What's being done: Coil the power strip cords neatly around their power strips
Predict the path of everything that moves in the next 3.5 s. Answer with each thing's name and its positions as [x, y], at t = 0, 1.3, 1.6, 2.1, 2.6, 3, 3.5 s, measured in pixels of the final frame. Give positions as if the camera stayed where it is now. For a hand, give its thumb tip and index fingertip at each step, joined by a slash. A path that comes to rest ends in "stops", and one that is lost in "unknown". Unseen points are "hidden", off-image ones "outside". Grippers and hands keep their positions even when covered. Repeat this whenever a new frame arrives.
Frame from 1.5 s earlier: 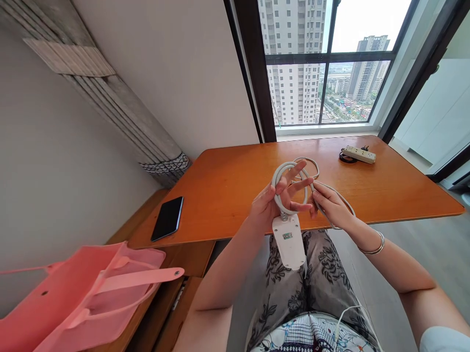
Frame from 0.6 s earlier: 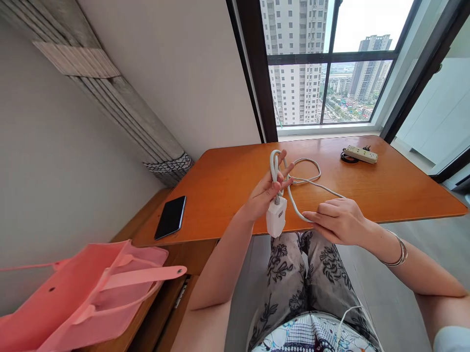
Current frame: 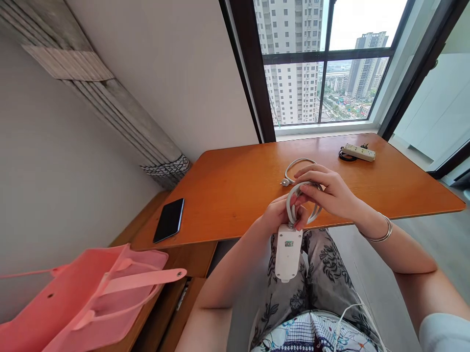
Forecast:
white power strip with cord: [288, 251] [284, 254] [285, 252] [285, 257] [291, 258] [283, 241] [277, 219]
left hand: [299, 197]/[298, 209] [286, 191]/[290, 203] [291, 189]/[286, 210] [294, 190]/[290, 211] [284, 187]/[280, 208] [233, 170]/[246, 194] [239, 182]/[255, 199]
right hand: [301, 186]/[293, 188] [313, 187]/[306, 192] [312, 184]/[305, 194] [312, 186]/[315, 198] [316, 187]/[305, 198] [310, 199]/[305, 190] [303, 205]/[290, 195]

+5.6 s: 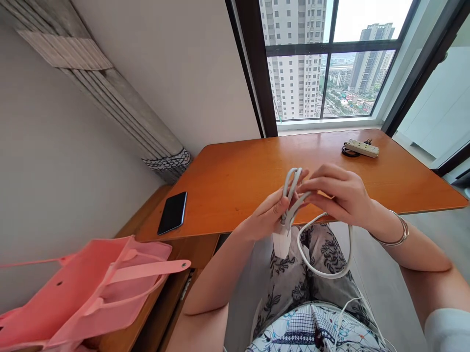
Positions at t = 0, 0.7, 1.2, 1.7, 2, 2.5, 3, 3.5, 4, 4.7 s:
white power strip with cord: [282, 240] [286, 260] [289, 259] [285, 223] [280, 216] [282, 229] [263, 229] [275, 262] [283, 244] [286, 262]
left hand: [288, 198]/[294, 211] [278, 203]/[289, 208] [278, 193]/[281, 203] [241, 169]/[253, 181] [240, 170]/[251, 178] [292, 189]/[288, 189] unknown
right hand: [308, 198]/[293, 196] [318, 179]/[304, 193] [310, 187]/[304, 194] [307, 212]/[304, 188] [320, 204]/[311, 195] [299, 220]/[293, 223] [313, 230]/[316, 226] [306, 188]/[297, 189] [310, 186]/[287, 203] [299, 188]/[299, 194]

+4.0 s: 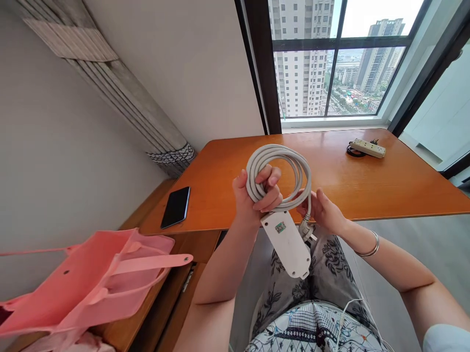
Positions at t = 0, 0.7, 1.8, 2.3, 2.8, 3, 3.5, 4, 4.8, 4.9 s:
white power strip with cord: [286, 243] [289, 261] [283, 253] [278, 247] [285, 243] [287, 245] [288, 238] [286, 234] [283, 232] [285, 237]
left hand: [239, 161]/[256, 184] [251, 177]/[263, 197] [290, 193]/[289, 206] [300, 207]/[293, 215] [298, 200]/[294, 208] [300, 200]/[295, 209] [307, 200]/[302, 207] [309, 201]/[302, 207] [263, 176]/[262, 192] [261, 172]/[262, 193]
right hand: [315, 185]/[290, 201] [303, 187]/[303, 192] [304, 174]/[305, 192] [302, 178]/[303, 191] [303, 199]/[301, 193] [302, 196]/[301, 176] [304, 192]/[312, 176] [304, 197]/[308, 170] [322, 203]/[313, 192] [325, 205]/[313, 202]

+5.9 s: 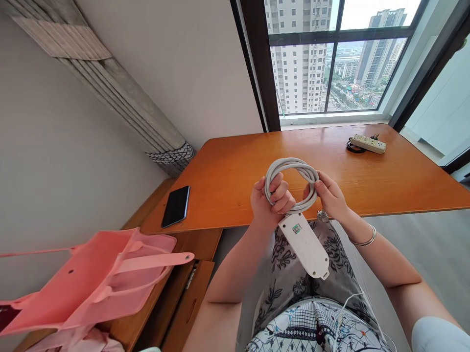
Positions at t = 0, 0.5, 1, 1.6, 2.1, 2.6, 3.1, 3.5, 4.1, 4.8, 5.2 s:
white power strip with cord: [304, 244] [312, 237] [304, 234] [294, 219] [308, 211] [301, 199] [322, 193] [332, 182] [334, 180] [323, 177] [322, 185]
left hand: [262, 169]/[270, 191] [266, 168]/[278, 194] [277, 166]/[295, 181] [265, 155]/[275, 188] [318, 225]/[307, 216] [324, 265]/[305, 247] [300, 237]/[304, 236] [305, 210]/[305, 201] [316, 207]/[315, 188] [304, 187]/[295, 179] [304, 193]/[294, 175]
right hand: [315, 179]/[302, 181] [322, 164]/[313, 180] [328, 161]/[324, 179] [317, 189]/[308, 185] [305, 200]/[302, 205] unknown

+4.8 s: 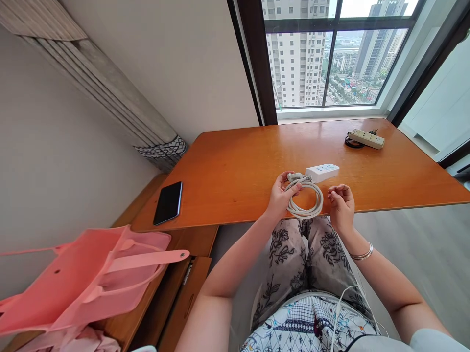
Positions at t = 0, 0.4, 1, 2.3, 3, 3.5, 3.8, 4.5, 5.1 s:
white power strip with cord: [322, 173] [321, 182] [326, 184] [318, 183] [322, 193] [316, 185] [321, 181] [316, 190] [317, 191]
left hand: [302, 183]/[293, 175] [303, 189]/[292, 172] [310, 201]/[293, 180] [315, 235]/[313, 239] [309, 193]/[312, 188] [302, 177]/[301, 190] [291, 177]/[302, 190] [298, 176]/[304, 193] [307, 183]/[311, 195]
right hand: [332, 193]/[338, 191] [322, 197]/[323, 173] [327, 193]/[324, 177] [320, 184]/[306, 192] [323, 199]/[315, 185] [319, 188]/[311, 182] [325, 184]/[318, 179] [319, 192]/[310, 180] [320, 193]/[312, 181]

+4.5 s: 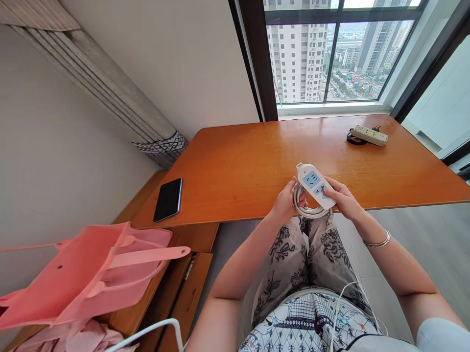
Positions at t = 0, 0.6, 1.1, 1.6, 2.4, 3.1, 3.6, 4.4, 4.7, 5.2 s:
white power strip with cord: [316, 187] [318, 189] [332, 180] [354, 173] [387, 161] stops
left hand: [298, 173]/[304, 190] [307, 180]/[311, 192] [319, 181]/[321, 181] [311, 189]/[311, 187] [311, 190]/[310, 189] [286, 163]/[286, 158] [281, 165]/[283, 160] [282, 167]/[283, 162] [282, 167]/[283, 164] [286, 168]/[287, 167]
right hand: [320, 189]/[311, 177] [321, 190]/[312, 178] [344, 177]/[342, 181] unknown

